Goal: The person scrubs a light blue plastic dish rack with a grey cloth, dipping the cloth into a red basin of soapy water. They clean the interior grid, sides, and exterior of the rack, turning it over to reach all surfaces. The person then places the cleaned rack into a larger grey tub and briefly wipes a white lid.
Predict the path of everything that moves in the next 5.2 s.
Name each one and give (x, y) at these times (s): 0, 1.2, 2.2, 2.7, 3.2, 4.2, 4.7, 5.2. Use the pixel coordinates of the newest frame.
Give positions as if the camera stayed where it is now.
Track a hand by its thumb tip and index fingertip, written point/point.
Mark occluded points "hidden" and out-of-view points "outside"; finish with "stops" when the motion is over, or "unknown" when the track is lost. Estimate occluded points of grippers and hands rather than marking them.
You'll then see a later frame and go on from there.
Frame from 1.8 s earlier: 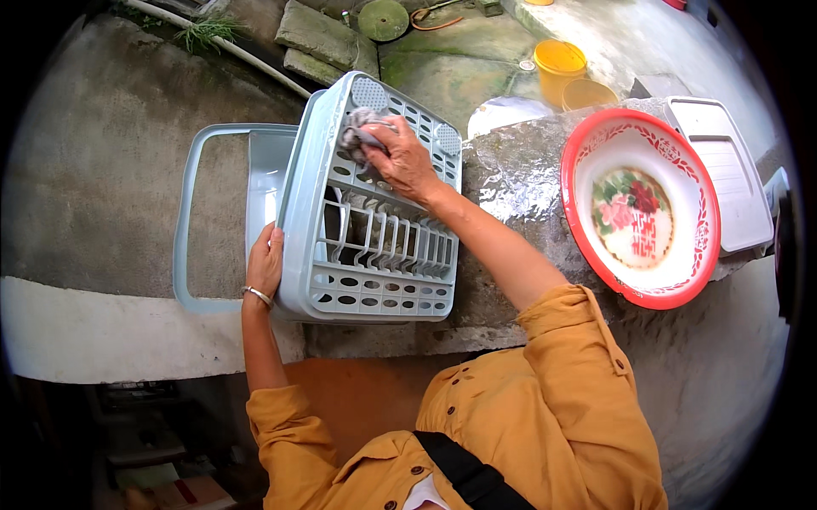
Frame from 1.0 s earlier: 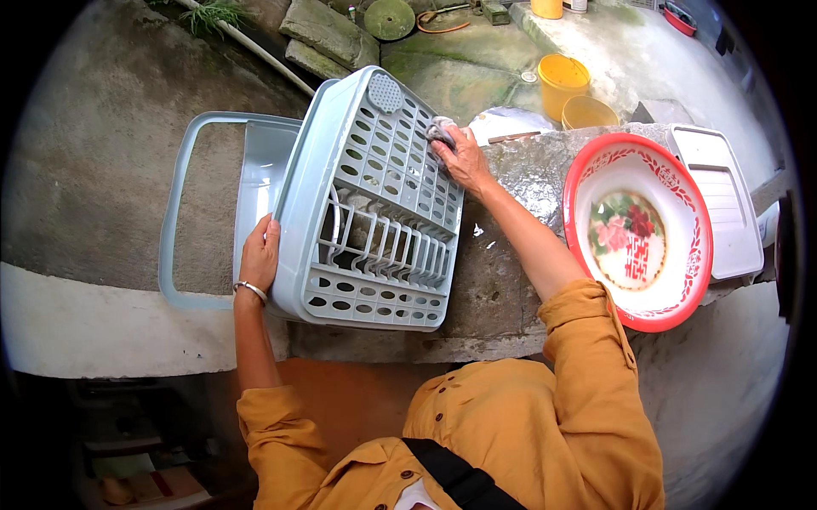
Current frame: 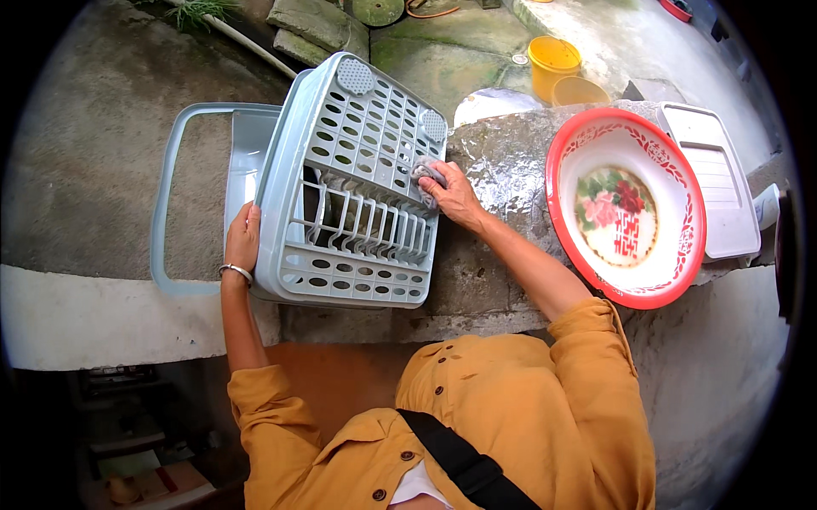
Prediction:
grey cloth: (429, 178) (417, 231) (358, 192) (374, 215) (397, 228) (362, 180) (350, 168) (432, 211)
right hand: (419, 182)/(422, 171) (409, 247)/(412, 227) (357, 205)/(364, 185) (374, 222)/(379, 207) (396, 233)/(404, 216) (366, 193)/(363, 171) (357, 179)/(351, 157) (437, 217)/(426, 199)

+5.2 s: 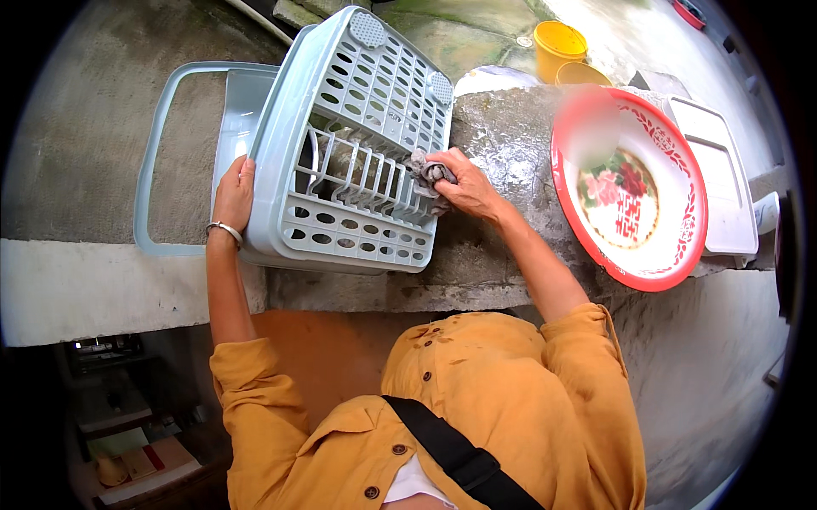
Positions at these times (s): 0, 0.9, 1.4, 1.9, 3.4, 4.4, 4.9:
grey cloth: (431, 175) (337, 195) (356, 191) (395, 209) (351, 216) (392, 249) (423, 240)
right hand: (437, 181)/(426, 162) (351, 225)/(331, 191) (371, 219)/(348, 196) (412, 228)/(394, 211) (378, 251)/(358, 232) (398, 271)/(385, 259) (414, 282)/(405, 280)

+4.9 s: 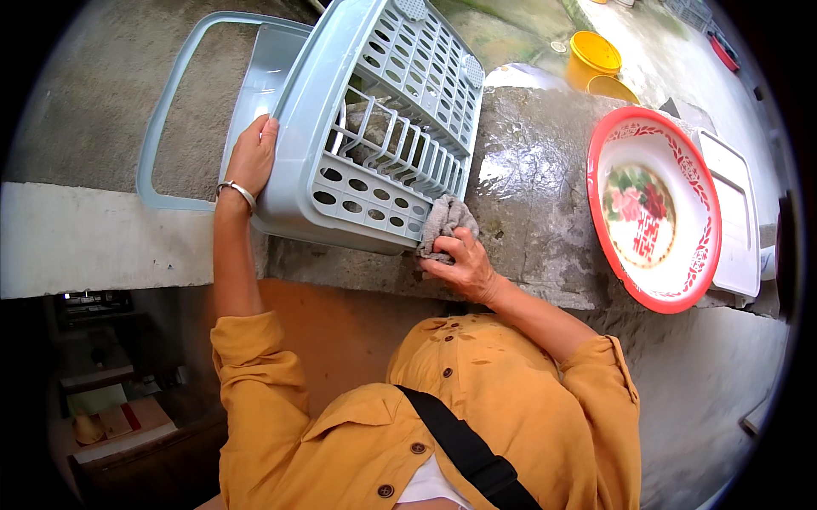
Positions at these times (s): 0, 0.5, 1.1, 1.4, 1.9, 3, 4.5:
light blue plastic dish rack: (368, 127) (367, 130) (362, 128) (361, 131) (403, 140) (452, 125) (456, 112)
grey cloth: (446, 226) (434, 221) (436, 219) (445, 188) (394, 51) (448, 38) (478, 11)
left hand: (273, 118)/(273, 131) (276, 115)/(276, 126) (278, 114)/(279, 122) (302, 116)/(312, 120) (344, 104)/(383, 94) (407, 159)/(399, 100) (392, 120)/(402, 99)
right hand: (429, 268)/(422, 265) (423, 265)/(414, 264) (423, 264)/(414, 261) (419, 230)/(427, 181) (397, 94)/(388, 76) (441, 67)/(438, 53) (448, 40)/(472, 18)

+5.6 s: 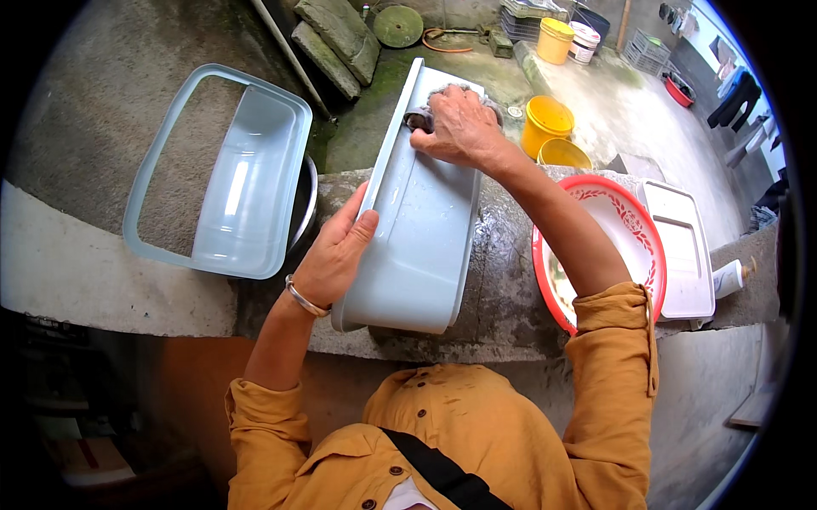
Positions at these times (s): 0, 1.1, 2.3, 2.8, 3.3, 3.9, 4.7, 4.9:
light blue plastic dish rack: (415, 210) (424, 192) (455, 135) (457, 156) (435, 153) (452, 183) (453, 180) (452, 204)
grey cloth: (434, 112) (423, 174) (492, 13) (487, 19) (420, 187) (436, 197) (358, 218) (362, 63)
left hand: (375, 210)/(378, 184) (372, 233)/(366, 188) (430, 115)/(423, 95) (423, 199)/(415, 184) (399, 258)/(382, 229) (409, 250)/(404, 239) (403, 258)/(394, 247) (407, 275)/(401, 270)
right hand: (415, 140)/(441, 117) (394, 214)/(399, 188) (449, 73)/(466, 40) (480, 45)/(483, 32) (422, 256)/(414, 203) (444, 242)/(429, 198) (373, 282)/(355, 234) (354, 80)/(358, 75)

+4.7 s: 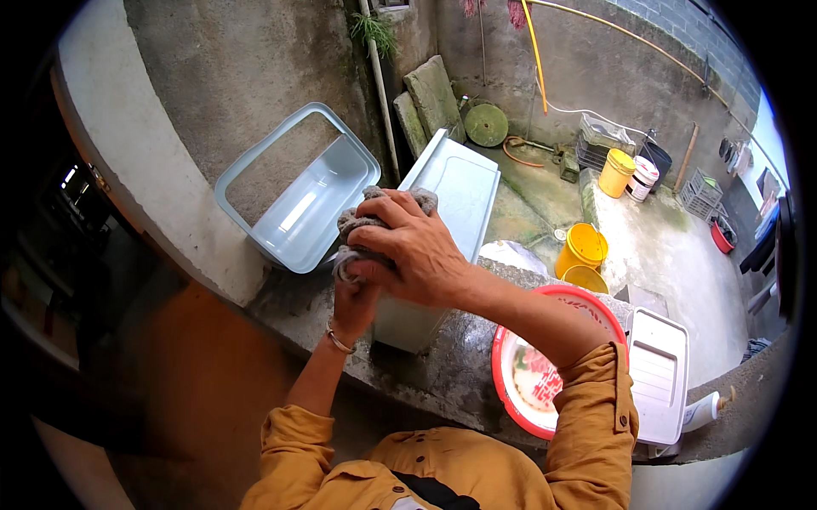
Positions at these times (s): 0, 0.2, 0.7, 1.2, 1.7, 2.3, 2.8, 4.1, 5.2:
light blue plastic dish rack: (431, 236) (425, 249) (439, 239) (432, 241) (427, 247) (420, 272) (436, 259) (389, 289) (375, 288)
grey cloth: (368, 227) (410, 154) (391, 219) (432, 130) (414, 159) (417, 140) (458, 151) (323, 296) (369, 257)
left hand: (385, 267)/(385, 264) (383, 276)/(384, 279) (394, 274)/(393, 273) (392, 275)/(392, 274) (388, 278)/(387, 278) (350, 263)/(383, 241) (396, 295)/(399, 249) (309, 331)/(309, 332) (294, 322)/(295, 341)
right hand: (361, 260)/(363, 235) (400, 163)/(406, 160) (372, 248)/(378, 228) (425, 134)/(432, 138) (407, 168)/(407, 161) (403, 151)/(415, 139) (459, 151)/(456, 141) (326, 340)/(309, 307) (366, 284)/(363, 267)

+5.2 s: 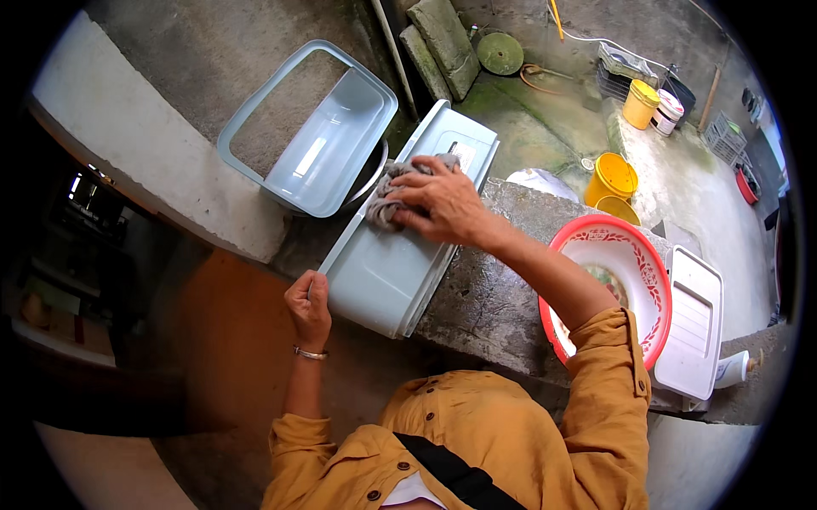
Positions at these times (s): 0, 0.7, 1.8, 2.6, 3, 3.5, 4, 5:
light blue plastic dish rack: (408, 223) (416, 212) (412, 216) (428, 217) (421, 213) (423, 205) (508, 172) (509, 166)
grey cloth: (398, 189) (375, 238) (458, 117) (569, 242) (591, 285) (598, 271) (577, 103) (566, 93)
left hand: (321, 272)/(324, 292) (321, 277)/(338, 280) (320, 268)/(330, 288) (352, 275)/(360, 234) (405, 190)/(381, 146) (453, 114)/(436, 116) (523, 105)/(509, 109) (487, 119)/(478, 132)
right hand: (398, 220)/(392, 201) (371, 276)/(366, 258) (442, 132)/(442, 122) (560, 252)/(567, 241) (573, 295)/(585, 267) (589, 273)/(593, 264) (574, 139)/(584, 115) (559, 99)/(558, 91)

